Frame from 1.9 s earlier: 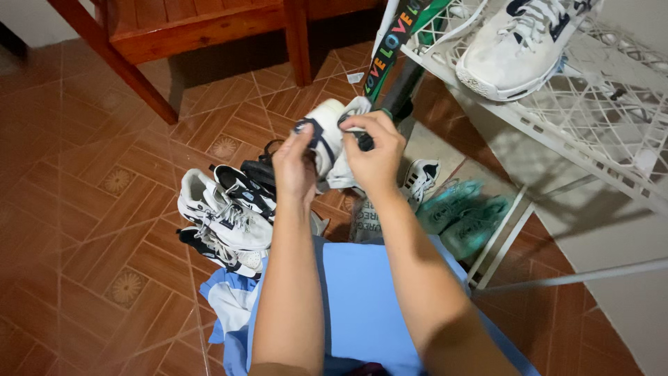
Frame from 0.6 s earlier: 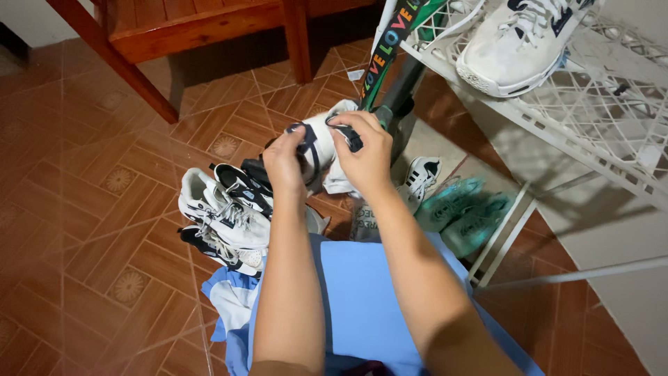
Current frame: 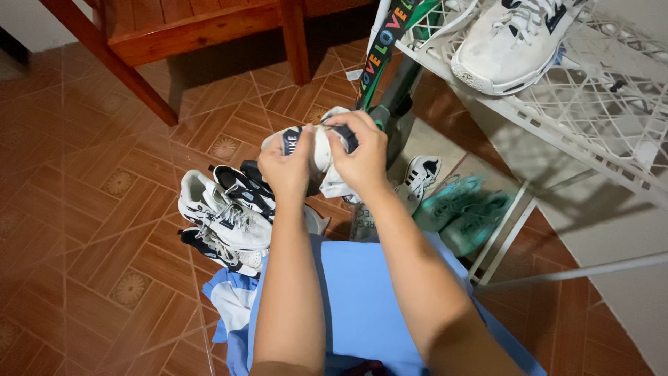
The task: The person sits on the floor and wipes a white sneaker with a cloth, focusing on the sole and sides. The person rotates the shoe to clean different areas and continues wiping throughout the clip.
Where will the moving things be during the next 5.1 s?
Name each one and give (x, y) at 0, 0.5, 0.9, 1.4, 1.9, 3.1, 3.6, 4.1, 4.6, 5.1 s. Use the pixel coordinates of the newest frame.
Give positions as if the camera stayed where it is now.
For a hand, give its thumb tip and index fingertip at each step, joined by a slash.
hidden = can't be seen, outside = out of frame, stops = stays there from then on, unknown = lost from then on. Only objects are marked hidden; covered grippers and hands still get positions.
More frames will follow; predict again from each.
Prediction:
white sneaker with navy swoosh: (313, 151) (294, 155) (317, 159) (317, 160) (298, 161) (302, 163) (314, 163) (317, 164) (304, 167) (313, 160)
white cloth with dark trim: (336, 165) (321, 167) (347, 185) (350, 181) (323, 174) (332, 172) (347, 179) (354, 185) (332, 176) (346, 178)
left hand: (307, 127)/(306, 136) (274, 126)/(281, 133) (313, 140)/(313, 146) (307, 136)/(307, 143) (282, 133)/(287, 140) (288, 134)/(290, 139) (310, 137)/(309, 147) (306, 137)/(307, 138) (289, 133)/(291, 140) (304, 134)/(307, 139)
right hand: (331, 134)/(332, 124) (317, 159)/(309, 152) (333, 133)/(334, 123) (330, 136)/(332, 126) (310, 156)/(307, 146) (315, 163)/(317, 154) (328, 144)/(330, 134) (343, 131)/(340, 125) (320, 174)/(318, 165) (333, 135)/(333, 124)

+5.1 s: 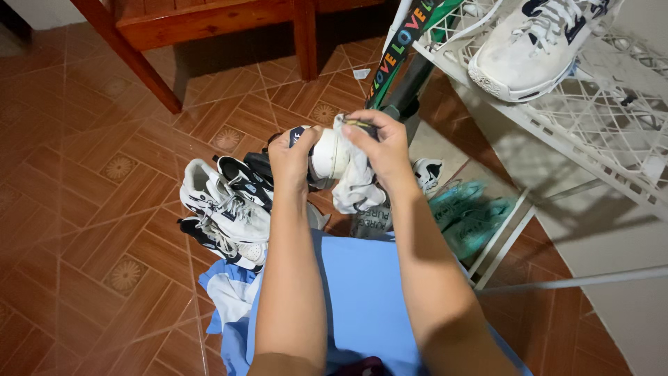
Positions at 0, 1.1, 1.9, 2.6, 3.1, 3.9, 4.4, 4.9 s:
white sneaker with navy swoosh: (324, 156) (310, 163) (325, 161) (302, 150) (306, 150) (302, 144) (301, 144) (301, 139)
white cloth with dark trim: (356, 175) (337, 173) (362, 177) (336, 166) (332, 171) (353, 178) (339, 178) (327, 167)
left hand: (317, 129)/(319, 134) (300, 126)/(303, 132) (316, 133)/(318, 134) (274, 129)/(281, 129) (288, 130)/(295, 131) (255, 135)/(269, 124) (260, 132)/(276, 122) (274, 129)/(288, 122)
right hand: (346, 131)/(347, 120) (323, 160)/(322, 152) (352, 127)/(349, 122) (329, 164)/(323, 159) (331, 153)/(323, 150) (343, 153)/(351, 144) (332, 148)/(339, 143) (315, 148)/(321, 139)

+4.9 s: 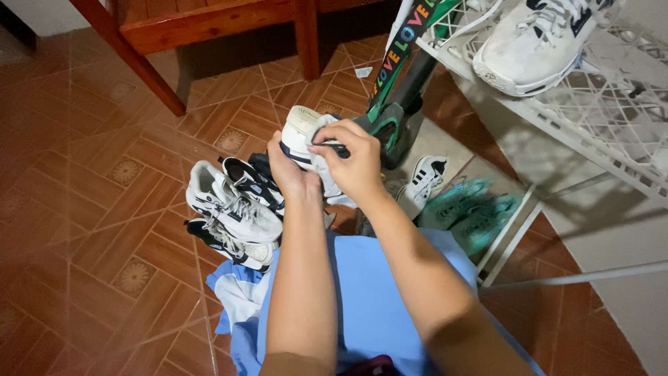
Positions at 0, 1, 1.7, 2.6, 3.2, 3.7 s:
white sneaker with navy swoosh: (303, 139) (305, 135) (311, 137) (330, 133) (357, 143) (344, 136)
white cloth with dark trim: (329, 167) (348, 163) (341, 169) (387, 161) (380, 151) (385, 143)
left hand: (275, 130)/(289, 122) (258, 131)/(273, 112) (273, 137)/(287, 120) (261, 139)/(280, 118) (366, 193)/(339, 110) (366, 168)/(320, 110)
right hand: (316, 148)/(322, 139) (351, 129)/(358, 125) (343, 133)/(347, 126) (402, 111)/(409, 100) (357, 137)/(370, 112) (399, 99)/(396, 99)

